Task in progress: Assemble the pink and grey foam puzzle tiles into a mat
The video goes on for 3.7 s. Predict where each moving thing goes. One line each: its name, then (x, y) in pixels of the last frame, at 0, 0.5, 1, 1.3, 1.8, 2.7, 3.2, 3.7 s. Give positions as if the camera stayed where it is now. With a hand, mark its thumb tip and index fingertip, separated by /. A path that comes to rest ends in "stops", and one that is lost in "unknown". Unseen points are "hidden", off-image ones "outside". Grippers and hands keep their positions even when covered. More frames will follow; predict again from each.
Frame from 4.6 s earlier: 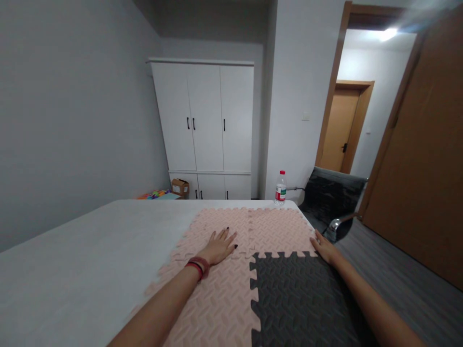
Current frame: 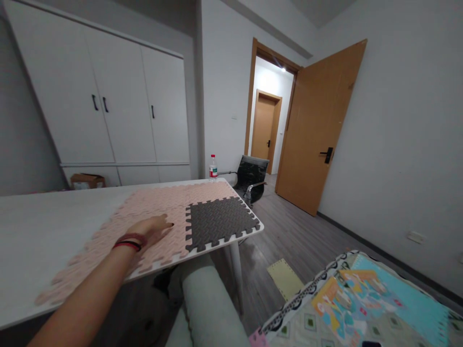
dark grey foam puzzle tile: (219, 220) (219, 220) (222, 221) (204, 209) (154, 204) (244, 156) (243, 165) (243, 174)
pink foam puzzle tile: (210, 192) (210, 192) (210, 192) (199, 175) (169, 169) (185, 165) (192, 171) (192, 171)
left hand: (175, 222)/(170, 218) (182, 243)/(181, 230) (179, 266)/(179, 231) (174, 266)/(179, 231) (178, 253)/(182, 238) (173, 266)/(179, 233) (172, 266)/(179, 232) (171, 257)/(173, 230)

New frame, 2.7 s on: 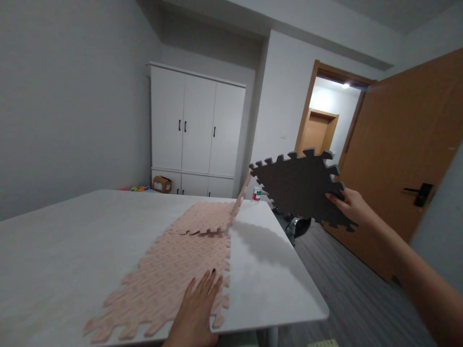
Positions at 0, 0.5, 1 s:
dark grey foam puzzle tile: (302, 187) (299, 197) (296, 207)
pink foam puzzle tile: (241, 198) (256, 223) (256, 223)
left hand: (208, 338)/(221, 280) (208, 339)/(221, 279) (208, 327)/(216, 276)

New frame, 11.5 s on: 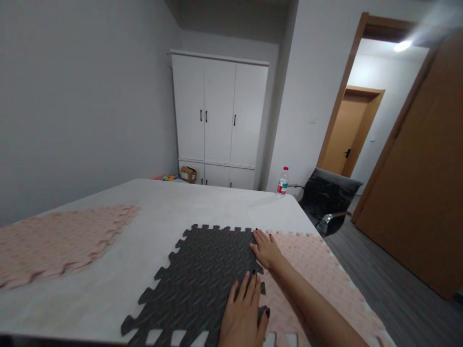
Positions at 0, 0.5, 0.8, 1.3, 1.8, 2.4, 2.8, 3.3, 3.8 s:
pink foam puzzle tile: (61, 237) (61, 237) (61, 237) (36, 245) (159, 163) (288, 212) (286, 215) (281, 214) (282, 214)
left hand: (269, 311)/(263, 281) (268, 309)/(263, 278) (258, 345)/(259, 296) (91, 253)/(76, 266) (142, 189)/(142, 192) (267, 223)/(264, 219) (261, 226)/(262, 222) stops
right hand: (252, 244)/(254, 232) (253, 248)/(257, 235) (253, 251)/(257, 239) (269, 237)/(270, 227) (316, 216)/(310, 214) (322, 217)/(319, 218) (324, 223)/(318, 221) (308, 224)/(308, 222) (306, 224)/(306, 226)

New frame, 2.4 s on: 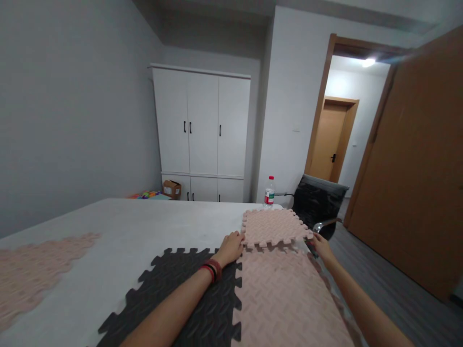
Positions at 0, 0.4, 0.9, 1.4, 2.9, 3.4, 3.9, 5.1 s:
pink foam puzzle tile: (36, 272) (36, 272) (36, 272) (36, 272) (36, 272) outside outside (207, 231)
left hand: (248, 245)/(245, 240) (242, 249)/(243, 244) (247, 248)/(243, 243) (244, 248)/(242, 242) (234, 259)/(240, 246) outside (4, 282)/outside (173, 246)/(168, 248)
right hand: (309, 232)/(307, 233) (311, 238)/(306, 237) (295, 241)/(296, 238) (293, 241)/(294, 243) (255, 248)/(264, 234) (255, 250)/(264, 236) unknown

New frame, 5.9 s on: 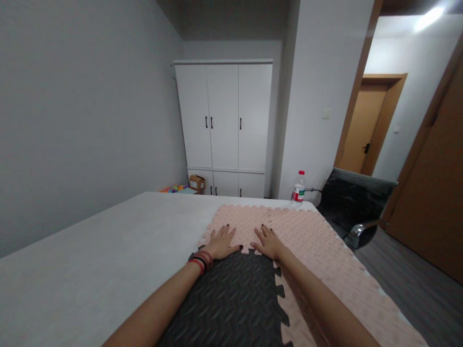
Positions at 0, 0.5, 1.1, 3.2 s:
left hand: (238, 240)/(234, 225) (239, 245)/(237, 229) (239, 245)/(236, 229) outside
right hand: (253, 244)/(257, 229) (261, 218)/(266, 212) (254, 216)/(258, 209) outside

